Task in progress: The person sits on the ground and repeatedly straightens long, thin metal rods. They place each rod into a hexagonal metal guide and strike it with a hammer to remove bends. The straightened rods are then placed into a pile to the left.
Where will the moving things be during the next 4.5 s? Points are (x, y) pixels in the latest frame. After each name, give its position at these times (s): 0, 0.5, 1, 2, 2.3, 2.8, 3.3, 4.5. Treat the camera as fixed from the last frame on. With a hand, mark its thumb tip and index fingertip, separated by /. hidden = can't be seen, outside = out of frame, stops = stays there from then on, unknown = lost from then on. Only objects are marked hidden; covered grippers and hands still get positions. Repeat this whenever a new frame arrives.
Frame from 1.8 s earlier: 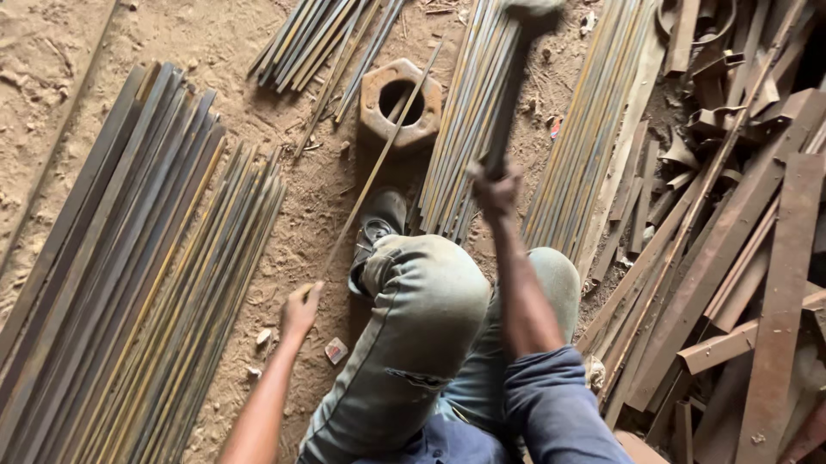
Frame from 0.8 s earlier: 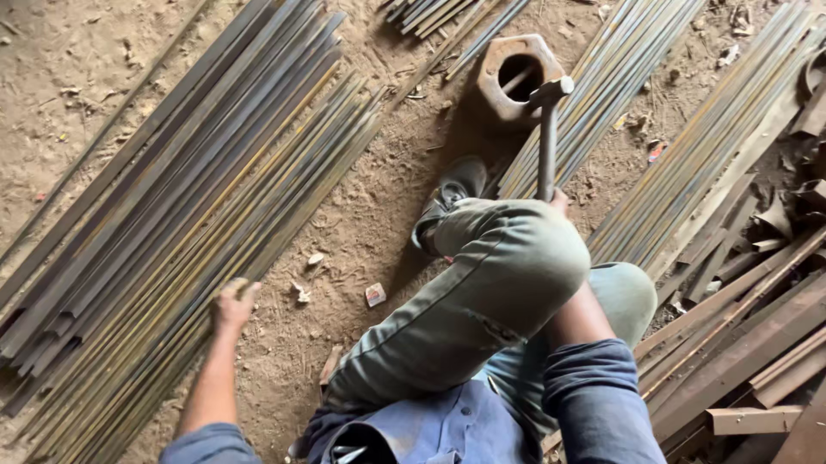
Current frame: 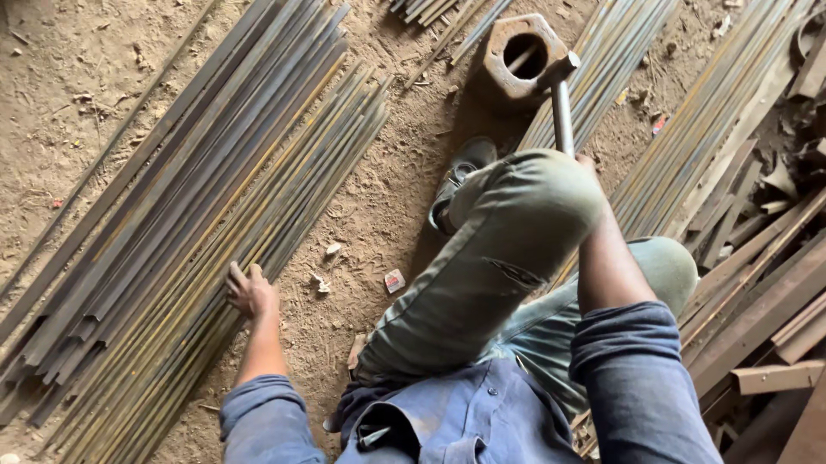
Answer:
metal-handled hammer: (561, 110) (558, 114) (642, 143) (604, 184) (597, 183) (599, 185) (604, 182) (635, 197)
long thin metal rod: hidden hidden hidden hidden hidden hidden (628, 141) (657, 12)
left hand: (273, 282)/(259, 265) (250, 243)/(232, 229) (488, 53)/(474, 44) (577, 271)/(569, 246) (590, 267)/(582, 245) (591, 233)/(593, 239) (548, 242)/(545, 227) (524, 69)/(512, 71)
right hand: (554, 154)/(552, 154) (535, 158)/(545, 164) (609, 167)/(603, 174) (593, 226)/(604, 219) (578, 228)/(595, 225) (583, 229)/(599, 226) (587, 229)/(603, 222) (611, 200)/(613, 208)

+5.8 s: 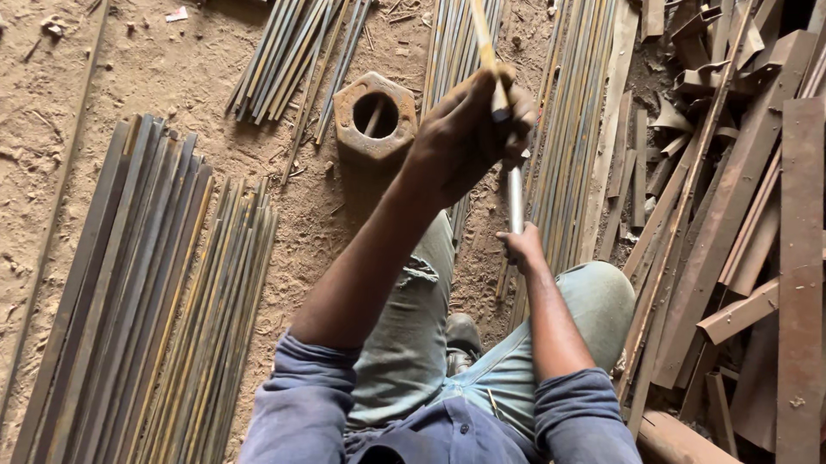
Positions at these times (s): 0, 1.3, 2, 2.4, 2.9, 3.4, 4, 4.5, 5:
metal-handled hammer: (515, 200) (509, 208) (499, 166) (566, 52) (489, 55) (435, 139) (435, 176) (446, 193) (431, 171)
long thin metal rod: (480, 26) (376, 145) (392, 129) (362, 173) (347, 219) (326, 254) (374, 142) (418, 104) (501, 119)
left hand: (476, 80)/(512, 88) (340, 297)/(342, 308) (362, 210)/(363, 209) (318, 272)/(317, 272) (303, 313)/(308, 316) (291, 342)/(290, 338) (356, 214)/(356, 206) (403, 156)/(431, 155) (524, 227)/(557, 234)
right hand: (498, 233)/(512, 229) (486, 236)/(495, 240) (486, 228)/(491, 213) (502, 147)/(492, 136) (494, 129)/(482, 137) (450, 188)/(448, 195) (453, 222)/(461, 213) (453, 224)/(457, 218) (458, 219)/(461, 219)

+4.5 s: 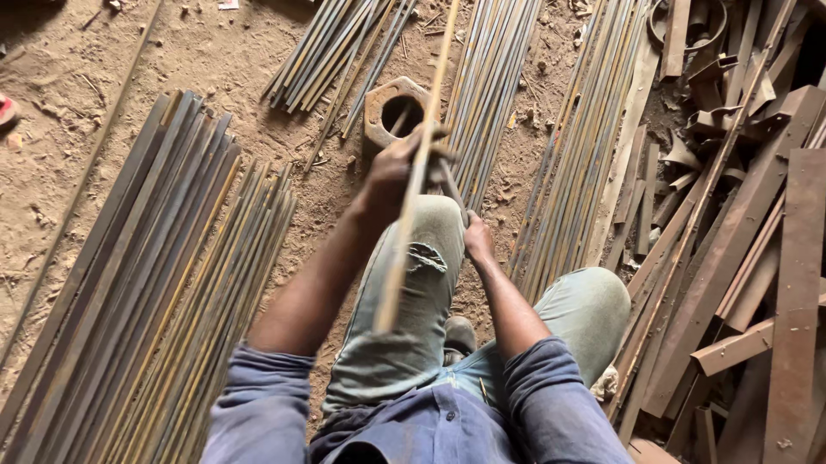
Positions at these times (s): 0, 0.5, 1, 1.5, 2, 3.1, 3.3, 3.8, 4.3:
metal-handled hammer: (453, 191) (440, 168) (439, 171) (438, 168) (447, 170) (469, 127) (443, 163) (448, 182) (446, 178)
long thin metal rod: (436, 90) (510, 81) (513, 86) (500, 89) (373, 159) (430, 71) (434, 55) stops
left hand: (417, 137)/(444, 141) (523, 179)/(551, 191) (533, 181)/(571, 182) (512, 172)/(546, 185) (327, 292)/(335, 308) (392, 172)/(392, 190) (393, 168)/(393, 186) (393, 167)/(391, 180) (393, 167)/(391, 179)
right hand: (456, 220)/(461, 217) (462, 216)/(464, 218) (461, 212)/(464, 216) (460, 212)/(464, 218) (461, 205)/(460, 220) (474, 177)/(469, 187) (459, 194)/(462, 205) (456, 215)/(462, 224) (453, 214)/(457, 221)

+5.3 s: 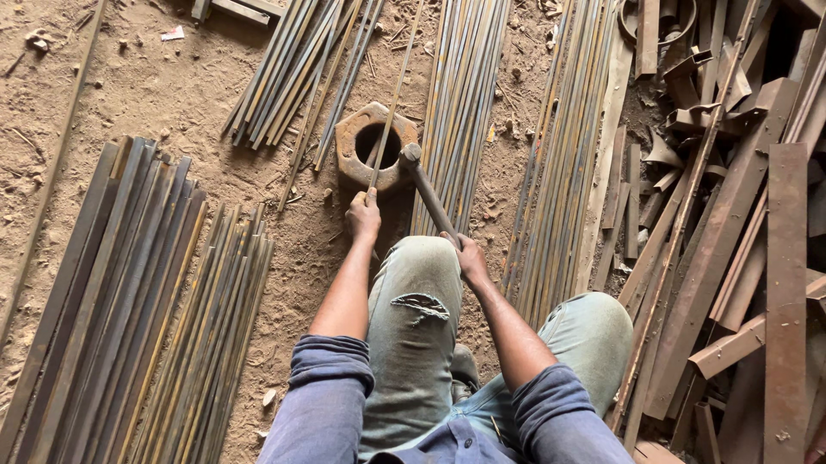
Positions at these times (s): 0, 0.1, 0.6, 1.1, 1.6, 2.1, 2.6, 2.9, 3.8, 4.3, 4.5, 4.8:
metal-handled hammer: (431, 200) (431, 199) (431, 199) (429, 196) (431, 199) (431, 193) (415, 166) (419, 167) (428, 196) (448, 200) (470, 176) (441, 150)
long thin metal rod: (400, 80) (400, 79) (396, 82) (396, 86) (395, 93) (399, 102) (504, 71) (526, 66) (379, 162) (399, 118) (391, 144) (380, 182)
left hand: (372, 188)/(370, 198) (372, 188)/(370, 197) (380, 189)/(381, 200) (380, 191)/(382, 205) (381, 192)/(379, 205) (371, 226)/(372, 235) (500, 133)/(538, 156) (522, 110)/(548, 163) (350, 284)/(351, 299) (374, 204)/(373, 206) (364, 238)/(365, 238) (352, 277)/(355, 279)
right hand: (443, 236)/(447, 242) (443, 235)/(447, 242) (442, 236)/(444, 243) (441, 236)/(444, 241) (441, 237)/(443, 243) (442, 234)/(439, 241) (446, 245)/(447, 242) (443, 247)/(446, 237) (440, 233)/(435, 243) (468, 242)/(465, 264) (486, 233)/(477, 245) (454, 201)/(450, 209)

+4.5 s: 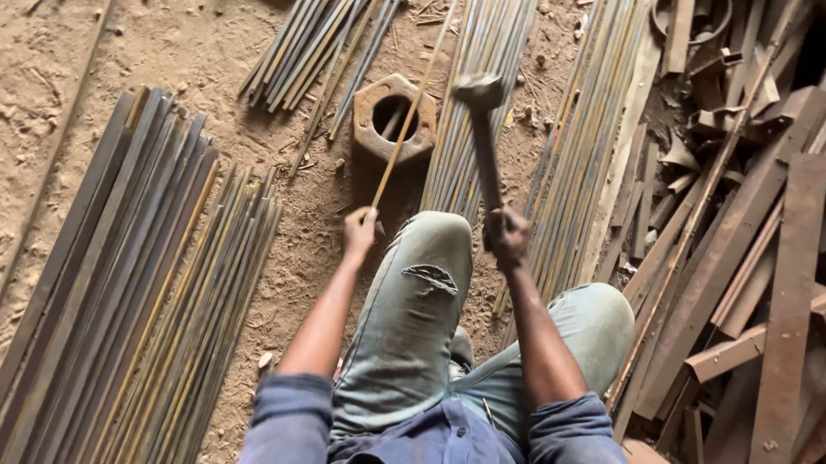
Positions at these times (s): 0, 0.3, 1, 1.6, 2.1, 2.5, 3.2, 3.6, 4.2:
metal-handled hammer: (487, 155) (459, 126) (484, 98) (531, 40) (458, 133) (447, 168) (449, 166) (429, 130) (435, 157)
long thin metal rod: (408, 119) (394, 156) (385, 164) (349, 220) (331, 248) (272, 234) (356, 9) (555, 85) (610, 104)
left hand: (374, 211)/(374, 211) (359, 248)/(361, 251) (335, 288)/(339, 305) (286, 362)/(286, 385) (266, 395)/(270, 408) (274, 293)/(281, 311) (296, 31)/(300, 21) (497, 189)/(510, 145) (590, 142)/(630, 162)
right hand: (497, 213)/(486, 225) (467, 179)/(462, 188) (481, 159)/(472, 169) (509, 105)/(494, 106) (459, 167)/(455, 184) (464, 212)/(464, 214) (461, 202)/(468, 207) (459, 200)/(462, 206) (465, 199)/(461, 207)

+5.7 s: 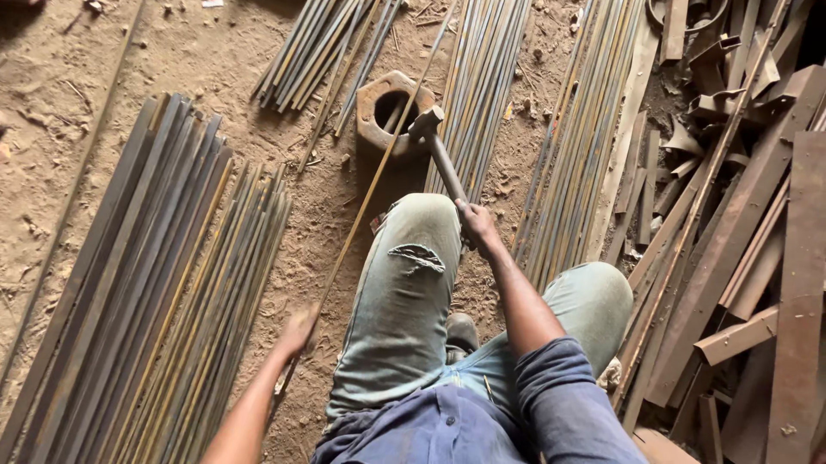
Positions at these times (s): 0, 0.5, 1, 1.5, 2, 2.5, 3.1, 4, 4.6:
metal-handled hammer: (445, 165) (449, 164) (474, 98) (498, 64) (460, 81) (441, 103) (433, 105) (464, 185) (454, 153)
long thin metal rod: (372, 189) (396, 141) (342, 215) (305, 257) (297, 273) (303, 268) (294, 275) (386, 121) (534, 46)
left hand: (319, 292)/(318, 321) (360, 217)/(362, 227) (301, 285)/(301, 290) (276, 303)/(278, 309) (271, 320)/(273, 321) (275, 319)/(272, 318) (264, 327)/(261, 331) (355, 222)/(355, 235) (533, 121)/(577, 98)
right hand: (459, 200)/(458, 220) (468, 202)/(462, 226) (469, 160)/(467, 165) (493, 139)/(482, 148) (469, 138)/(464, 152) (455, 142)/(451, 160) (449, 142)/(447, 158) (471, 216)/(471, 231) (467, 229)/(472, 231)

